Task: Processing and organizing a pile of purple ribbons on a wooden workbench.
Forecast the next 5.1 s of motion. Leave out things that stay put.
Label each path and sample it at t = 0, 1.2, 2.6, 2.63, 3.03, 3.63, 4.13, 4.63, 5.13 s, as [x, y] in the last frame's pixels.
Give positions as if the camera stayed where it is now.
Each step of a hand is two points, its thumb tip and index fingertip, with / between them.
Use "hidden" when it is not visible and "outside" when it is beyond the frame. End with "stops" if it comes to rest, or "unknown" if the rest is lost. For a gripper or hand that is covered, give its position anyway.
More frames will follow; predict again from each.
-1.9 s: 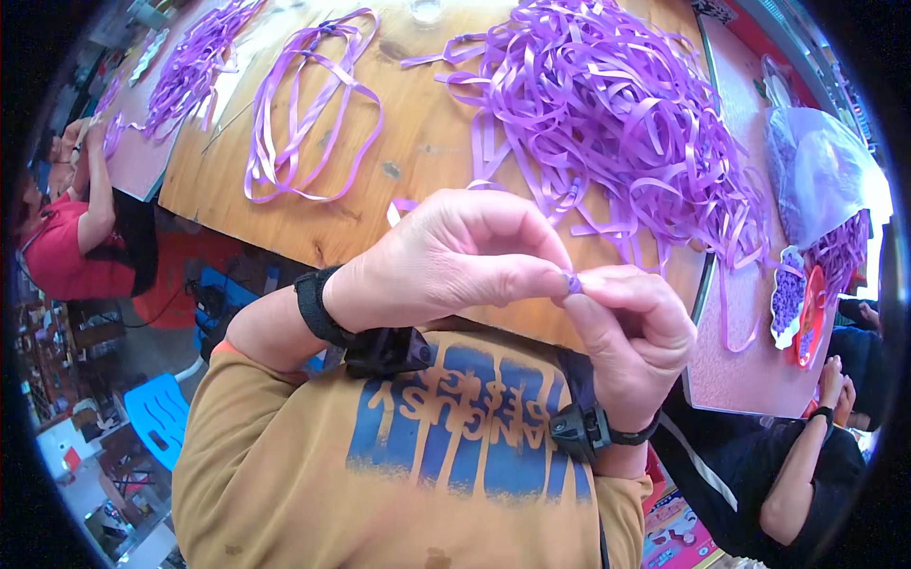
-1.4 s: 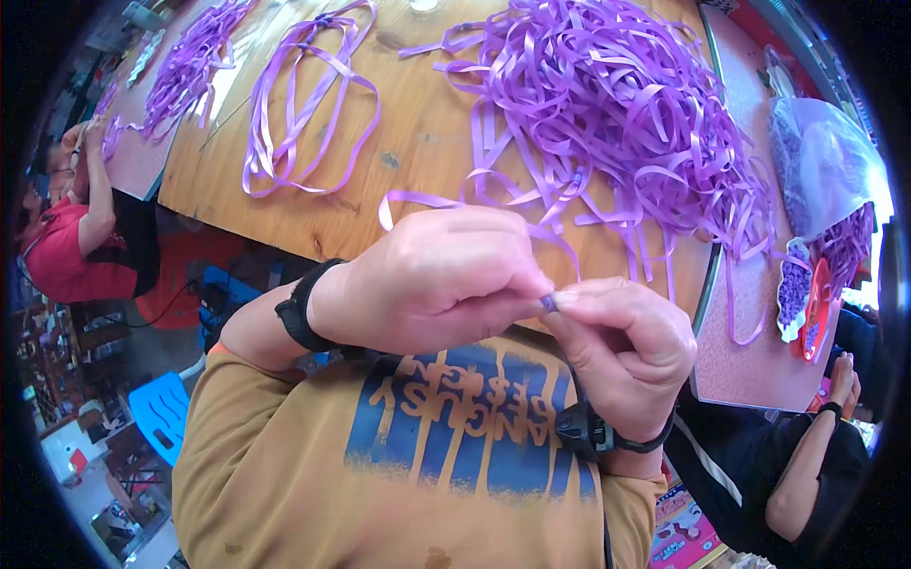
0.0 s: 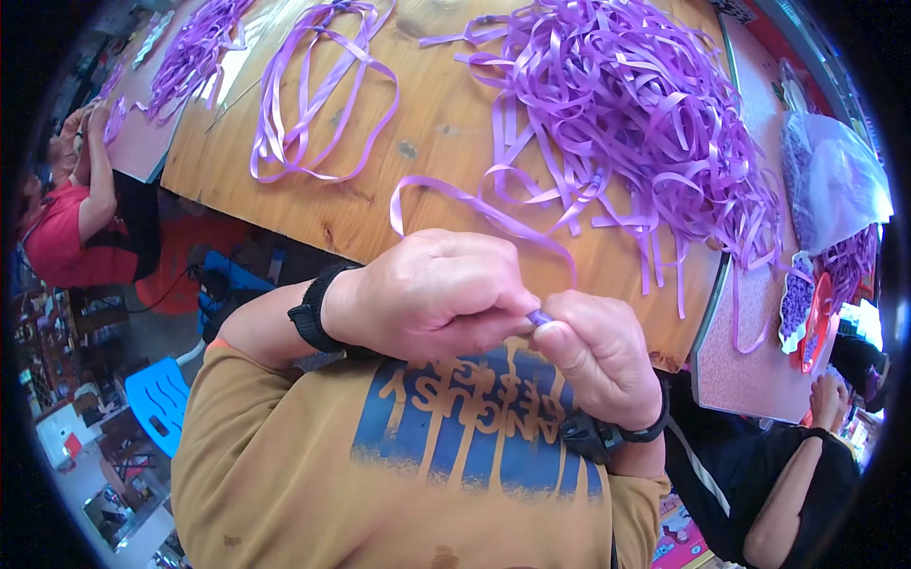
purple satin ribbon with small beads: [541, 310] [541, 248] [551, 248] [558, 250] [516, 160] [502, 188] [557, 259] [530, 217] [513, 196]
left hand: [520, 325]/[529, 307] [500, 231]/[509, 210] [510, 259]/[522, 252] [516, 270]/[527, 263] [383, 120]/[392, 126] [252, 122]/[258, 118] [275, 199]/[275, 196] [280, 174]/[285, 188] [529, 151]/[511, 148]
right hand: [538, 329]/[548, 340] [598, 282]/[555, 271] [621, 275]/[612, 242] [620, 271]/[616, 229] [630, 273]/[618, 258] [793, 254]/[784, 240] [809, 268]/[812, 258] [813, 285]/[814, 280] [575, 162]/[542, 145]

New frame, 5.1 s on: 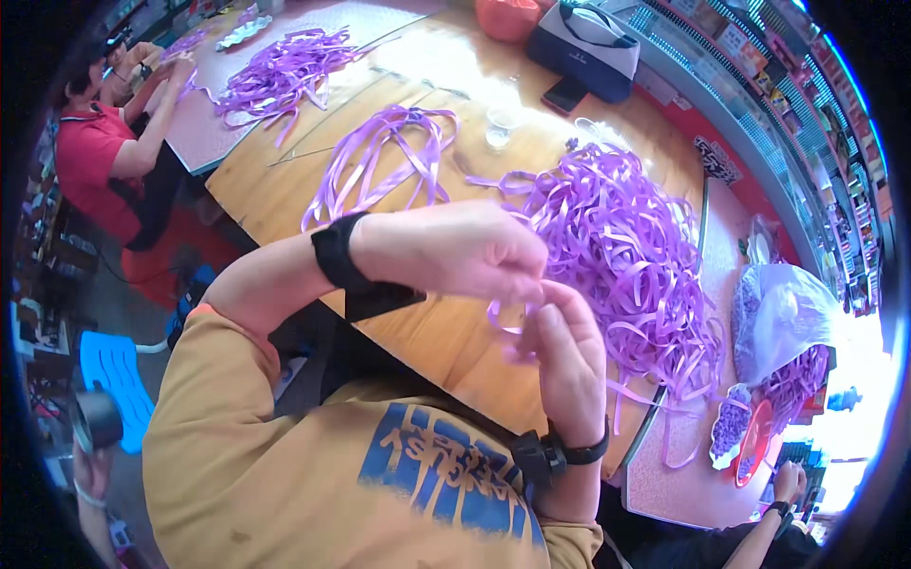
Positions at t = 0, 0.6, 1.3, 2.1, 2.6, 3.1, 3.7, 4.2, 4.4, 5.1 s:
purple satin ribbon with small beads: [510, 321] [552, 368] [570, 370] [570, 377] [553, 340] [524, 344] [517, 369] [523, 361] [522, 359] [538, 365]
left hand: [529, 296]/[517, 290] [507, 138]/[494, 131] [575, 320]/[574, 310] [556, 356]/[569, 344] [543, 328]/[540, 337] [512, 355]/[505, 359] [502, 371]/[503, 364] [518, 361]/[516, 365] [516, 364]/[520, 361] [529, 356]/[537, 361]
right hand: [554, 307]/[536, 292] [560, 305]/[556, 305] [586, 327]/[583, 327] [570, 359]/[577, 352] [524, 352]/[529, 344] [518, 361]/[526, 341] [515, 374]/[525, 361] [520, 375]/[527, 362] [520, 369]/[526, 362] [541, 369]/[551, 359]

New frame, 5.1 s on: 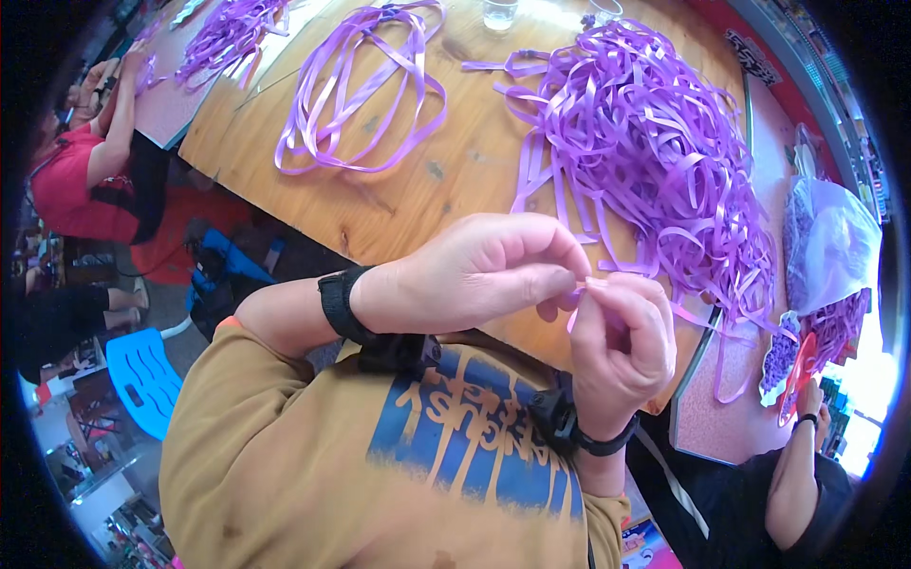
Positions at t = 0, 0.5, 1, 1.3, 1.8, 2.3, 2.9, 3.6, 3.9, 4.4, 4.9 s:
purple satin ribbon with small beads: [579, 292] [584, 303] [576, 298] [575, 306] [578, 336] [581, 334] [613, 322] [571, 278] [578, 296] [549, 260] [516, 270]
left hand: [566, 281]/[577, 287] [577, 299]/[580, 288] [545, 270]/[551, 271] [539, 281]/[552, 282] [523, 316]/[536, 311] [542, 343]/[526, 338] [586, 352]/[594, 327] [484, 244]/[484, 248] [479, 258]/[472, 261] [349, 187]/[346, 195] [502, 289]/[491, 288]
right hand: [583, 295]/[596, 284] [584, 304]/[600, 293] [571, 310]/[586, 308] [566, 317]/[580, 316] [573, 339]/[583, 350] [559, 339]/[574, 347] [743, 287]/[736, 279] [799, 362]/[798, 352] [804, 381]/[803, 376] [808, 379]/[808, 370] [510, 309]/[514, 246]

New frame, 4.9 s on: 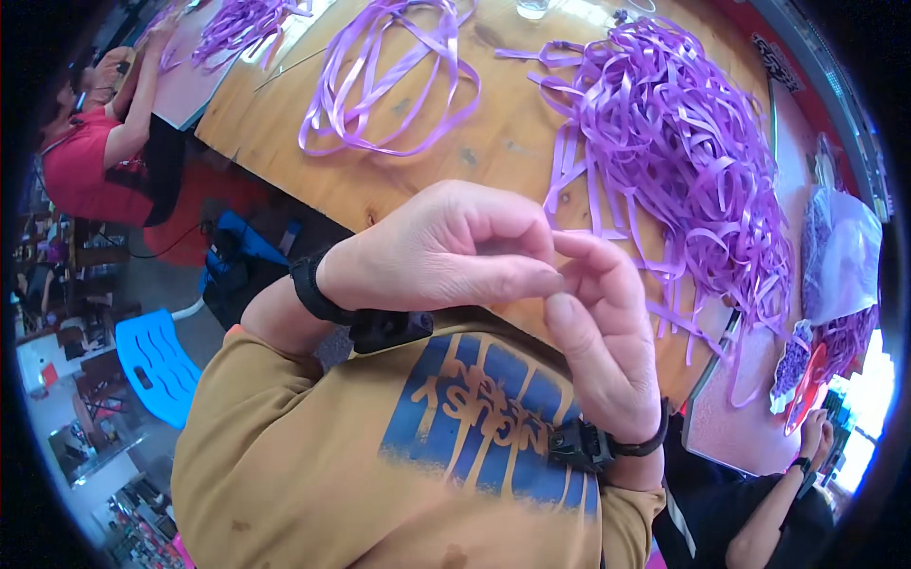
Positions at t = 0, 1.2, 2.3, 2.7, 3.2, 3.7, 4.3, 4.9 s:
purple satin ribbon with small beads: [558, 263] [585, 242] [590, 280] [608, 280] [604, 299] [588, 297] [559, 294] [573, 256]
left hand: [544, 282]/[532, 280] [575, 251]/[575, 248] [584, 287]/[586, 278] [584, 295]/[590, 285] [600, 291]/[605, 288] [580, 285]/[579, 280] [533, 281]/[551, 278] [335, 87]/[353, 92]
right hand: [550, 303]/[555, 238] [556, 279]/[563, 270] [589, 298]/[600, 284] [603, 290]/[616, 284] [602, 304]/[623, 298] [587, 302]/[597, 298] [561, 310]/[568, 304] [680, 366]/[678, 346]

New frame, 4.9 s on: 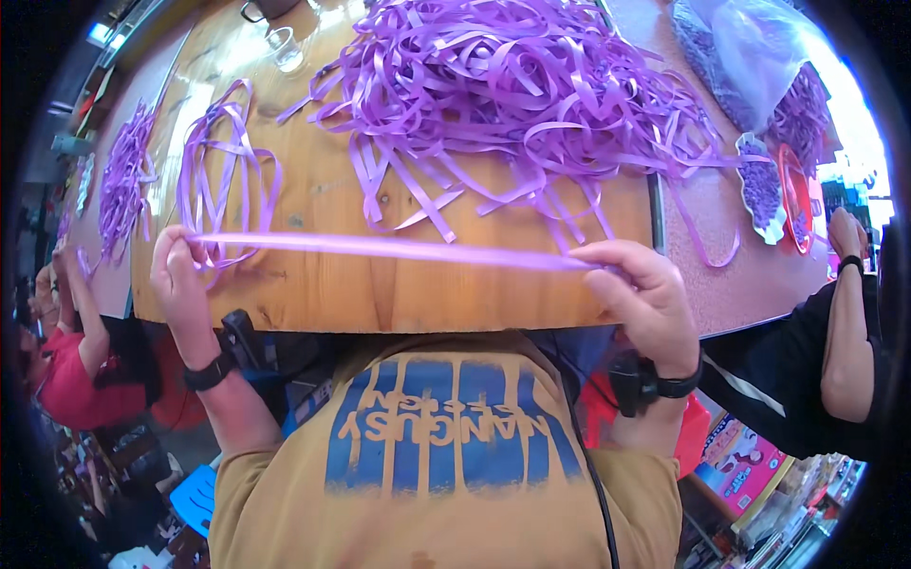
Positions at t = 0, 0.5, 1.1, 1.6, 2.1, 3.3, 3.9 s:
purple satin ribbon with small beads: [399, 249] [502, 296] [372, 205] [339, 218] [389, 258] [329, 273] [393, 267]
left hand: [181, 241]/[196, 235] [479, 294]/[502, 260] [182, 244]/[196, 233] [132, 275]/[134, 252] [153, 255]/[150, 260] [107, 314]/[102, 295] [311, 267]/[318, 242]
right hand: [592, 274]/[578, 255] [524, 281]/[494, 276] [724, 219]/[716, 230] [762, 219]/[749, 215] [780, 240]/[747, 233] [763, 218]/[762, 228] [502, 204]/[482, 231]

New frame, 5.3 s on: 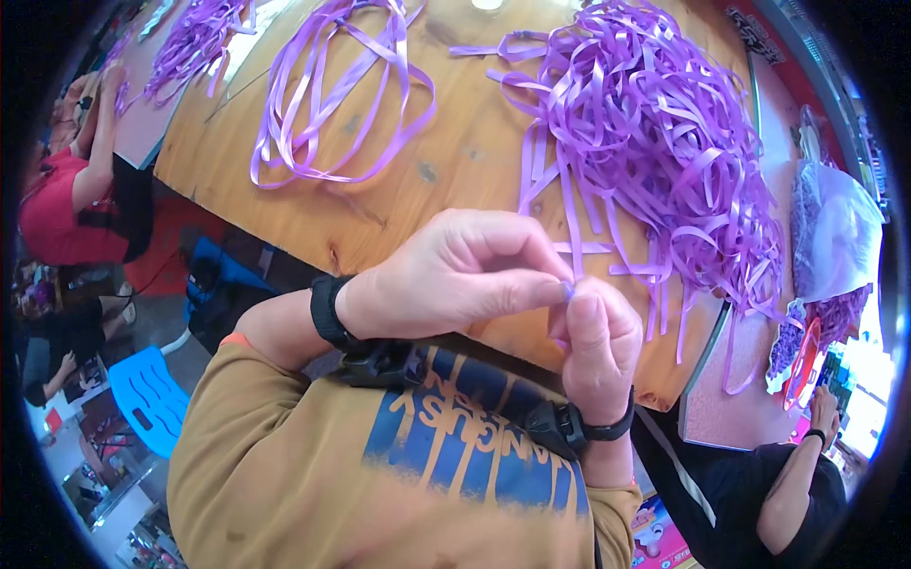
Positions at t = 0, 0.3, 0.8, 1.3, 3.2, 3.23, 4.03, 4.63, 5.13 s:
purple satin ribbon with small beads: [568, 289] [560, 301] [571, 315] [507, 143] [336, 81] [336, 81] hidden hidden hidden
purple satin ribbon: hidden hidden hidden hidden hidden hidden [708, 93] [580, 420] [612, 308]
left hand: [556, 287]/[566, 284] [544, 313]/[560, 301] [551, 334]/[577, 323] [333, 44]/[350, 50] [239, 176]/[217, 149] [238, 175]/[216, 147] [713, 115]/[696, 107] [619, 427]/[613, 427] [447, 269]/[442, 283]
right hand: [588, 291]/[556, 327] [583, 307]/[559, 345] [578, 324]/[557, 364] [600, 277]/[591, 239] [652, 361]/[673, 338] [652, 360]/[673, 338] [660, 355]/[682, 339] [579, 414]/[599, 332] [727, 347]/[716, 328]

